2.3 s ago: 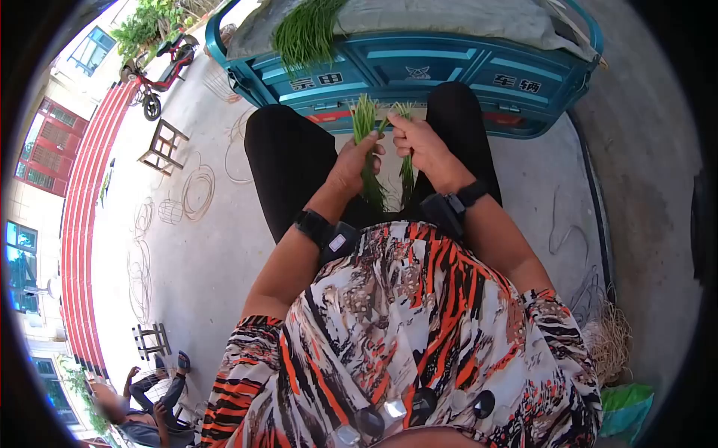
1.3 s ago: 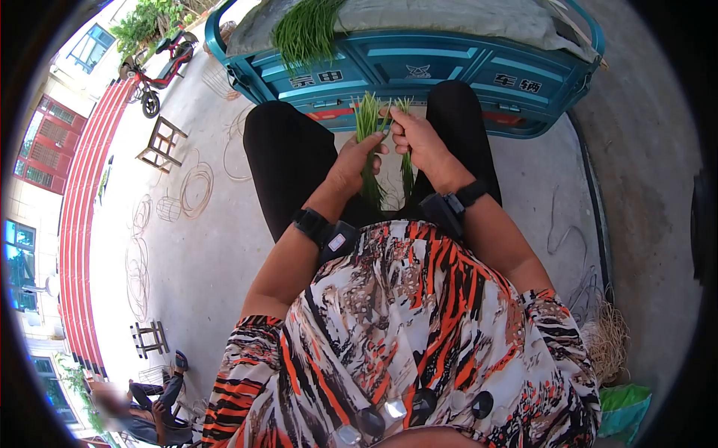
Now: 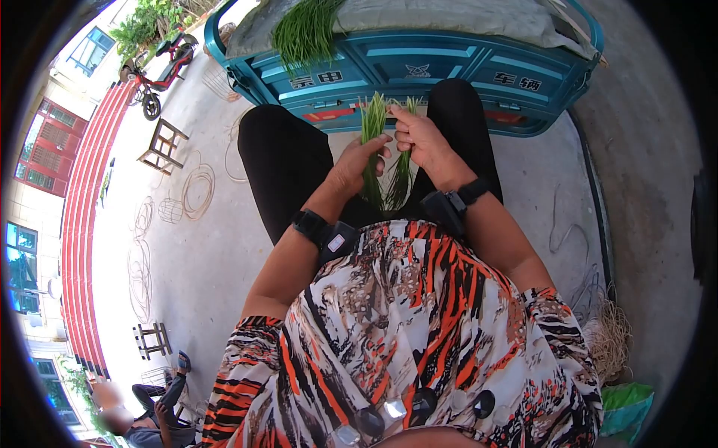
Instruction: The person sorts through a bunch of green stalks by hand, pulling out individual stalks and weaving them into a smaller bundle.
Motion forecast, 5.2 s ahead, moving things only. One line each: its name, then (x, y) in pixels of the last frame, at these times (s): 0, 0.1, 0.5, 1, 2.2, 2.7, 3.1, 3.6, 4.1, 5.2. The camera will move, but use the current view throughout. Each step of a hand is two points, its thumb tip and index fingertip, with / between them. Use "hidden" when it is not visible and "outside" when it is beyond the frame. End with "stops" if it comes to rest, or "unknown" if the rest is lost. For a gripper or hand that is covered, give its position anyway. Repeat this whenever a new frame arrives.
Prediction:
bunch of green stalks: (371, 149) (370, 148) (370, 149) (366, 149) (375, 145) (377, 144) (365, 146) (361, 146) stops
bundle of sorted green stalks: (404, 149) (403, 148) (402, 148) (403, 149) (412, 135) (410, 142) (408, 141) (406, 137) (401, 141) (399, 140)
left hand: (384, 136)/(389, 141) (383, 136)/(389, 140) (383, 136)/(389, 140) (374, 131)/(381, 133) (381, 125)/(387, 128) (391, 131)/(395, 135) (374, 126)/(380, 130) (367, 128)/(374, 133) (373, 129)/(371, 136) (362, 127)/(371, 130)
right hand: (394, 107)/(397, 116) (392, 108)/(395, 116) (389, 109)/(393, 116) (398, 109)/(397, 112) (419, 90)/(409, 100) (393, 105)/(395, 115) (392, 109)/(394, 114) (402, 96)/(397, 106) (382, 111)/(387, 119) (388, 101)/(388, 112)

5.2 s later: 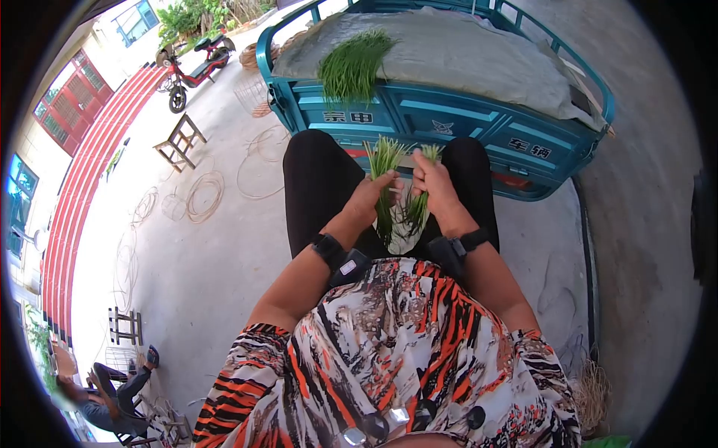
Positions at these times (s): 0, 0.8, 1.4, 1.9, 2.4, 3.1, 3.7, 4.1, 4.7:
right hand: (418, 153)/(416, 163) (437, 148)/(430, 156) (411, 159)/(409, 164) (409, 161)/(410, 166) (433, 151)/(427, 159) (415, 160)/(416, 168) (415, 161)/(414, 168) (415, 158)/(412, 167) (412, 158)/(404, 163)

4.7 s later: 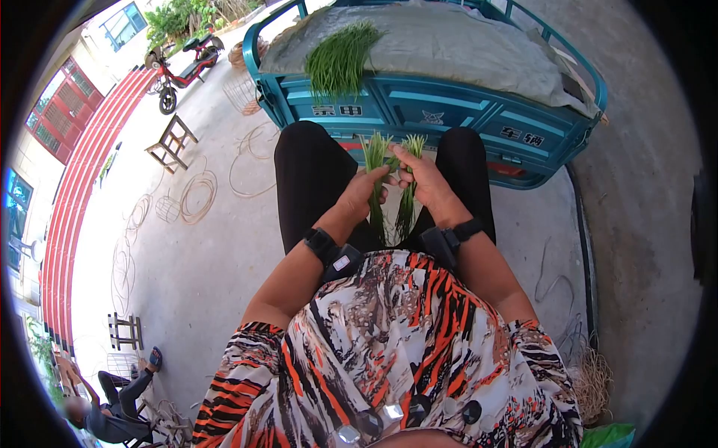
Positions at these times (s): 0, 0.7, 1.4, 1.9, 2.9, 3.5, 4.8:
right hand: (401, 148)/(394, 154) (420, 141)/(413, 154) (408, 147)/(402, 154) (420, 141)/(412, 151) (402, 151)/(397, 159) (399, 155)/(399, 163) (410, 144)/(403, 159)

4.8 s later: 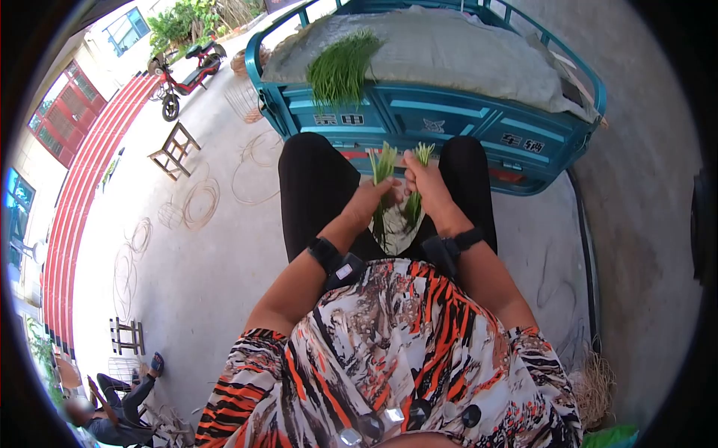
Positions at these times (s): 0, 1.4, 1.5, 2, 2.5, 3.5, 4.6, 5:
bunch of green stalks: (379, 194) (377, 194) (377, 197) (379, 197) (377, 194) (376, 196) (377, 195) (364, 202)
left hand: (391, 179)/(397, 185) (384, 170)/(390, 176) (382, 169)/(389, 175) (395, 181)/(400, 188) (386, 174)/(395, 181) (389, 177)/(396, 183) (389, 179)/(395, 187) (365, 174)/(373, 176)
right hand: (411, 154)/(405, 168) (416, 153)/(411, 161) (426, 148)/(419, 152) (400, 165)/(395, 170) (413, 155)/(405, 161) (410, 157)/(404, 167) (427, 150)/(421, 156) (432, 148)/(433, 161)

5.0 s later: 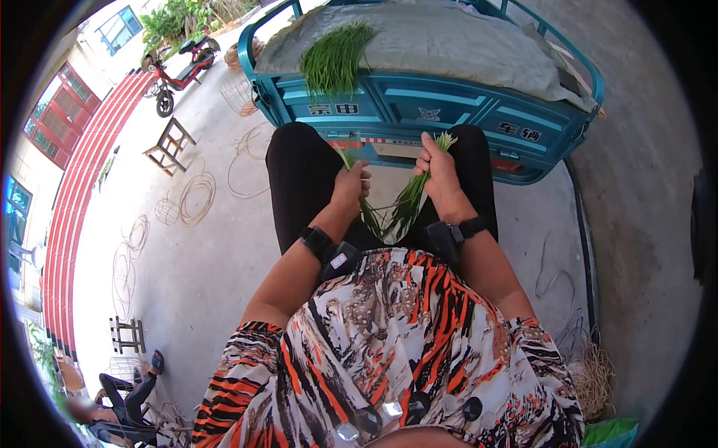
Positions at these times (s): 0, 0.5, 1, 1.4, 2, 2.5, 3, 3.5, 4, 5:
bunch of green stalks: (359, 190) (374, 185) (376, 185) (374, 184) (374, 185) (370, 187) (373, 188) (372, 189) (379, 189) (381, 185)
bundle of sorted green stalks: (418, 183) (412, 183) (412, 182) (413, 183) (411, 183) (409, 183) (405, 186) (417, 169) (405, 186) (405, 189)
left hand: (359, 162)/(368, 164) (387, 169)/(395, 175) (390, 171)/(397, 174) (387, 166)/(396, 172) (387, 167)/(395, 175) (379, 162)/(387, 168) (381, 163)/(389, 170) (383, 168)/(391, 180) (391, 178)/(394, 188) (389, 182)/(393, 191)
right hand: (426, 135)/(428, 149) (404, 146)/(401, 153) (404, 145)/(404, 156) (404, 152)/(405, 160) (402, 148)/(398, 156) (407, 145)/(399, 153) (397, 149)/(390, 156) (419, 135)/(408, 142) (387, 158)/(384, 169) (384, 162)/(384, 173)

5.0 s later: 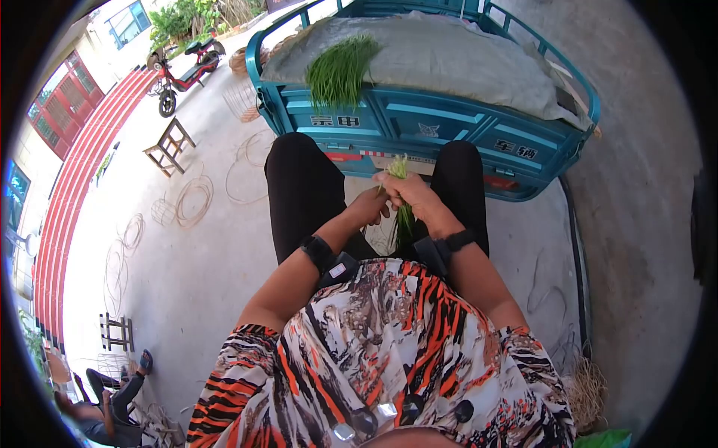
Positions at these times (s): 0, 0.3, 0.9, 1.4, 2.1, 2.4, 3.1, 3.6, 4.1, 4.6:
bundle of sorted green stalks: (403, 203) (402, 200) (431, 188) (415, 197) (384, 194) (382, 192) (374, 190) stops
left hand: (387, 195)/(391, 204) (390, 197)/(392, 203) (365, 189)/(368, 190) (361, 163)/(357, 155) (398, 188)/(402, 191) (394, 183)/(399, 184) (385, 178)/(390, 180) (382, 178)/(384, 183) stops
right hand: (384, 175)/(383, 186) (386, 174)/(381, 183) (457, 148)/(445, 153) (435, 150)/(426, 160) (417, 152)/(403, 159) (407, 157)/(399, 163) (403, 162)/(397, 166) stops

